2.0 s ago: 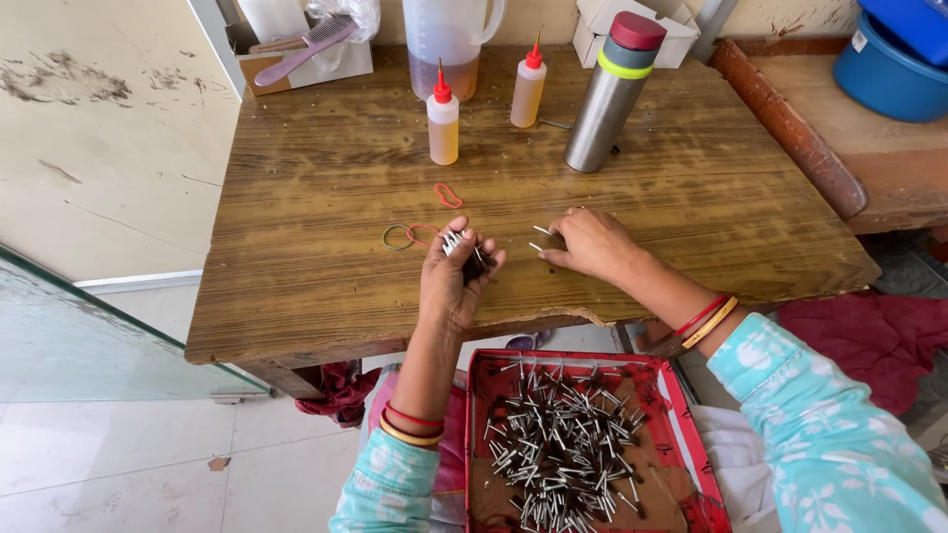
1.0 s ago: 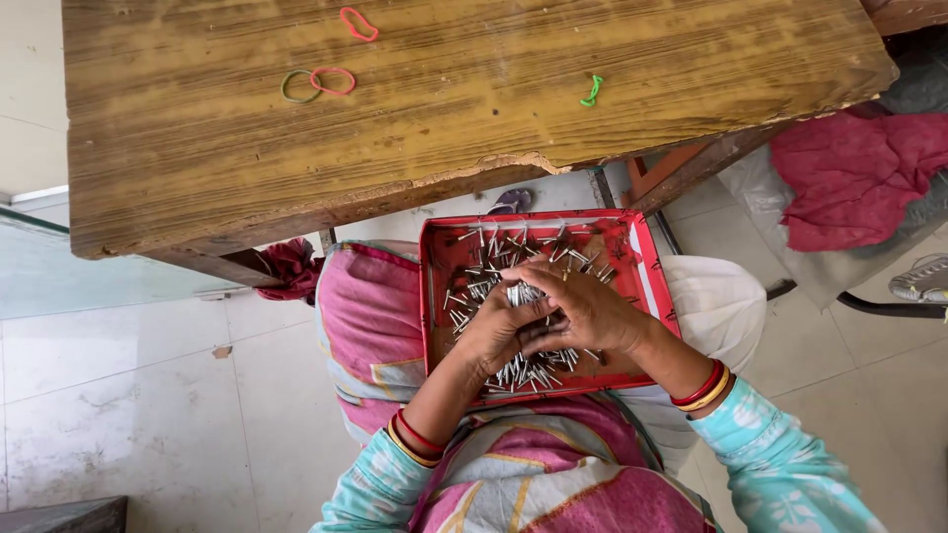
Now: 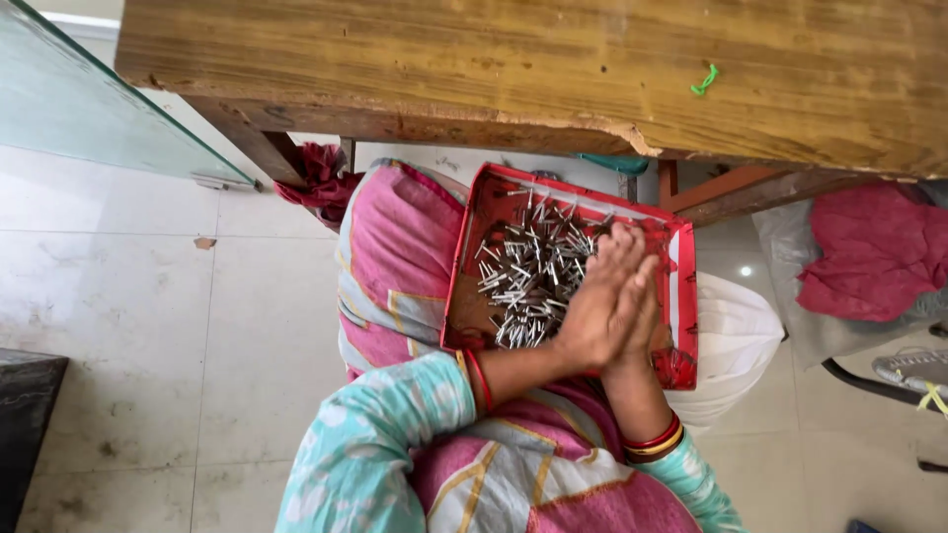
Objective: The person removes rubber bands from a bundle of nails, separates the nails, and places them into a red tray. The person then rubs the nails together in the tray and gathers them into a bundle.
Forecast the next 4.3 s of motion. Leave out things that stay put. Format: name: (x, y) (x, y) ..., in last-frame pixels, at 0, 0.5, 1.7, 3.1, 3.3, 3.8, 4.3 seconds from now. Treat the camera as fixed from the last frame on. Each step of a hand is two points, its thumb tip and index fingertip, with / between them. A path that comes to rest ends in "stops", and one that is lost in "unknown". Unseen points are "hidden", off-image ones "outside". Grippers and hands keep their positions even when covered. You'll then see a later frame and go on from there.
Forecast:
left hand: (632, 264)/(632, 215) (622, 254)/(617, 209) (621, 238)/(613, 199) (594, 245)/(609, 223) (587, 258)/(590, 250) (587, 279)/(598, 268) (555, 260)/(569, 221)
right hand: (648, 264)/(628, 227) (637, 261)/(625, 219) (635, 244)/(605, 212) (587, 276)/(581, 253) (577, 282)/(571, 264) (582, 290)/(579, 267) (620, 306)/(664, 241)

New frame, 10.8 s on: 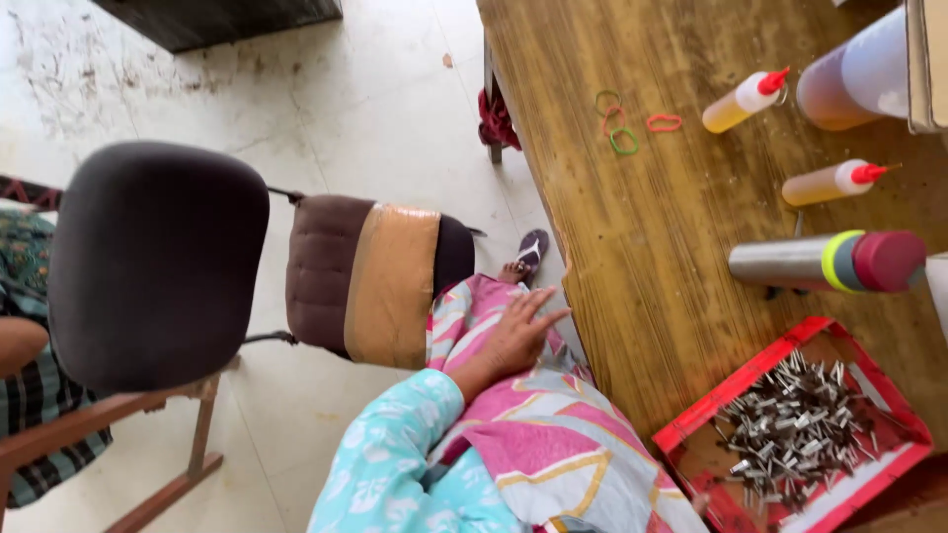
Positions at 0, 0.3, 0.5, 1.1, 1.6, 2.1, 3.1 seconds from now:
red tray of nails: hidden (804, 431) (807, 432) (836, 422) (836, 422) (836, 422) hidden
left hand: (539, 337)/(566, 309) (520, 344)/(531, 315) (502, 363)/(503, 340) (473, 392)/(469, 377) (466, 400)/(462, 386) (458, 352)/(454, 339) (346, 342)/(317, 310)

